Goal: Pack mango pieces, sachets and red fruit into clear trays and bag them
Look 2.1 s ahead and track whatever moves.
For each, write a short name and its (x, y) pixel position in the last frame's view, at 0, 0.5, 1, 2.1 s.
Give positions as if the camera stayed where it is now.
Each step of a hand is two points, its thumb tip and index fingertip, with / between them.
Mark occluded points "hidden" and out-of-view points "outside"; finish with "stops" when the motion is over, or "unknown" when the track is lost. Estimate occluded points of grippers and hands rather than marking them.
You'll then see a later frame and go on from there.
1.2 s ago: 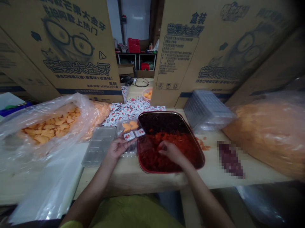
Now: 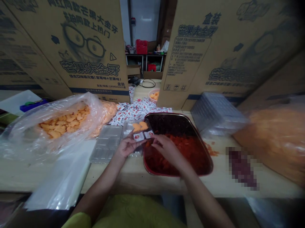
red fruit piece: hidden hidden (165, 146) (141, 146)
right hand: (155, 144)/(151, 138) (168, 156)/(166, 153) (165, 148)/(164, 147) (145, 147)/(141, 147)

